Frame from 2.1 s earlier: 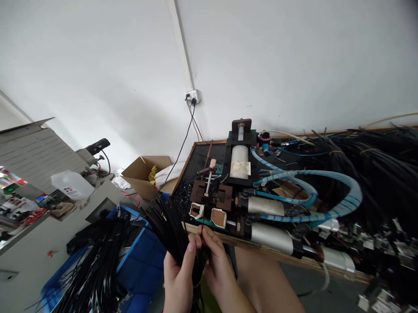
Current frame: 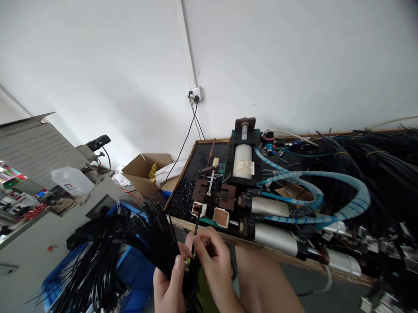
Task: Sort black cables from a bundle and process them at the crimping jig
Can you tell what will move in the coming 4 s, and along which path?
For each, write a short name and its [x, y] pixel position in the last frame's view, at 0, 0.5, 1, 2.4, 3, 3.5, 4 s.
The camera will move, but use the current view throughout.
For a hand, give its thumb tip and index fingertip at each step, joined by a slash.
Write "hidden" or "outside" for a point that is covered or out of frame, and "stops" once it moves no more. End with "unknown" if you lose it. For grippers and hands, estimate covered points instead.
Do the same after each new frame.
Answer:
bundle of black cables: [161, 245] [155, 246] [165, 234] [180, 228] [182, 227] [181, 225] [168, 238]
left hand: [181, 251]/[185, 257] [170, 252]/[179, 257] [180, 241]/[182, 240] [197, 236]/[195, 232] [199, 233]/[197, 228] [198, 232]/[196, 228] [184, 244]/[189, 249]
right hand: [194, 234]/[195, 244] [186, 251]/[176, 252] [182, 250]/[182, 257] [205, 236]/[204, 244] [206, 234]/[206, 240] [206, 233]/[205, 234] [197, 240]/[197, 254]

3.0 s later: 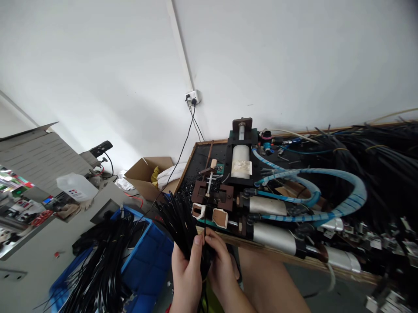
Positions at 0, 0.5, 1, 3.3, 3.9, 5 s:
bundle of black cables: [182, 229] [180, 227] [167, 240] [182, 282] [176, 279] [176, 280]
left hand: [198, 235]/[196, 230] [196, 233]/[196, 230] [182, 245]/[188, 251] [196, 307]/[197, 305] [192, 300]/[194, 299] [192, 300]/[193, 304]
right hand: [205, 235]/[205, 241] [205, 235]/[204, 236] [196, 242]/[197, 256] [268, 262]/[257, 272] [223, 248]/[218, 250] [218, 250]/[213, 257]

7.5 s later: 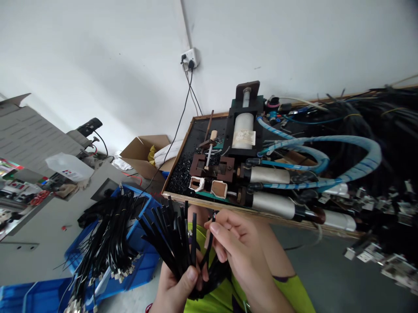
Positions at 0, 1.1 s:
right hand: [207, 217]/[211, 234] [209, 245]/[198, 241]

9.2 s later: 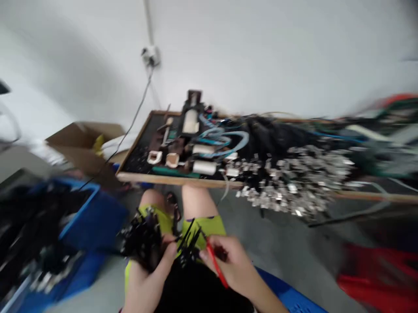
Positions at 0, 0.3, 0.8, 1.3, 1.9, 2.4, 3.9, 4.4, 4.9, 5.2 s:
bundle of black cables: [148, 243] [140, 253] [140, 256] [144, 258] [145, 260] [145, 258] [143, 258] [145, 260] stops
red-handled scissors: [214, 257] [210, 272] [200, 277] [199, 277] [202, 279] stops
left hand: [174, 243]/[173, 246] [169, 251]/[171, 252] [169, 253]/[170, 254] [173, 257]/[175, 256] [174, 257]/[177, 267] [174, 259]/[176, 260] [172, 259]/[174, 266] [174, 258]/[174, 271] [174, 260]/[174, 273] [175, 262]/[177, 269]
right hand: [192, 252]/[214, 264] [191, 274]/[217, 279] [188, 275]/[208, 284] [187, 271]/[205, 283] [188, 276]/[210, 284] [187, 278]/[207, 288] [183, 280]/[210, 287] [183, 281]/[210, 286] [190, 281]/[209, 287] [192, 282]/[210, 288]

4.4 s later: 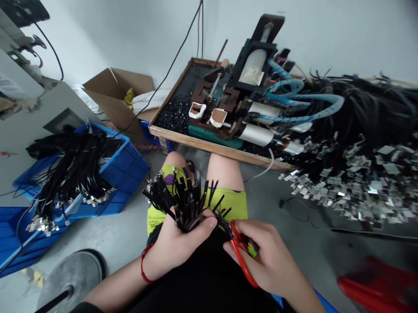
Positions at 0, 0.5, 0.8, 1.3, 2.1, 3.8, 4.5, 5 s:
bundle of black cables: [183, 208] [184, 209] [185, 209] [185, 210] [184, 210] hidden hidden [176, 170]
red-handled scissors: [238, 243] [237, 244] [238, 245] [239, 247] [238, 248] outside outside hidden
right hand: [218, 237]/[248, 251] [223, 239]/[247, 252] [225, 241]/[247, 253] [227, 242]/[249, 255] [226, 242]/[252, 256] outside unknown

